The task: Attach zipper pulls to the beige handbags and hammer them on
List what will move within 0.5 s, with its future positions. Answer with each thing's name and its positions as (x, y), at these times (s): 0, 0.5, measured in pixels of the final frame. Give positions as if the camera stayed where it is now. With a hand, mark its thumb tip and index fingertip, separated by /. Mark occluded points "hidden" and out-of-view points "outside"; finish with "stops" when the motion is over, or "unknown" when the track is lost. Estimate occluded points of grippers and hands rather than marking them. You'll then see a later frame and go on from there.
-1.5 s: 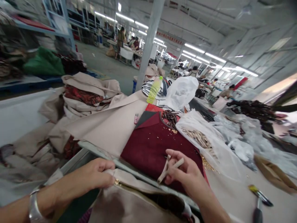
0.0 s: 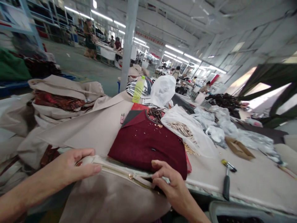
beige handbag with red patterned lining: (116, 195) (129, 180)
beige zipper pull strip: (146, 177) (149, 171)
left hand: (100, 167)/(94, 168) (125, 162)/(129, 147)
right hand: (155, 177)/(152, 180) (144, 176)/(144, 180)

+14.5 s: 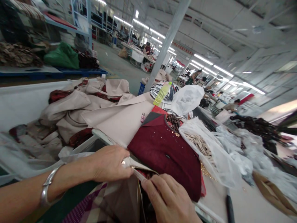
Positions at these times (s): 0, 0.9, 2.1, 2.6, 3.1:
beige handbag with red patterned lining: (123, 198) (134, 193) (155, 173) (156, 172) (158, 172)
beige zipper pull strip: (140, 177) (159, 184) (153, 165) (159, 165) (163, 161)
yellow-tipped hammer with black handle: (229, 204) (229, 204) (229, 204) (229, 199) (236, 197)
left hand: (130, 169)/(123, 169) (125, 159)/(117, 161) (159, 169)/(165, 161) unknown
right hand: (153, 191)/(143, 184) (174, 194)/(165, 188) (164, 166)/(163, 162) (228, 204)/(231, 200) (235, 215)/(235, 204)

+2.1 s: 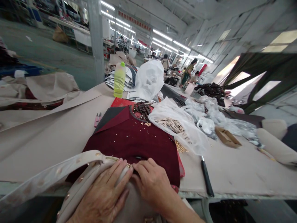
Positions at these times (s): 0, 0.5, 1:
beige handbag with red patterned lining: (121, 195) (124, 192) (127, 189)
beige zipper pull strip: (133, 168) (139, 164) (142, 158)
right hand: (134, 175)/(133, 171) (205, 171)/(206, 165) (212, 187)/(210, 172)

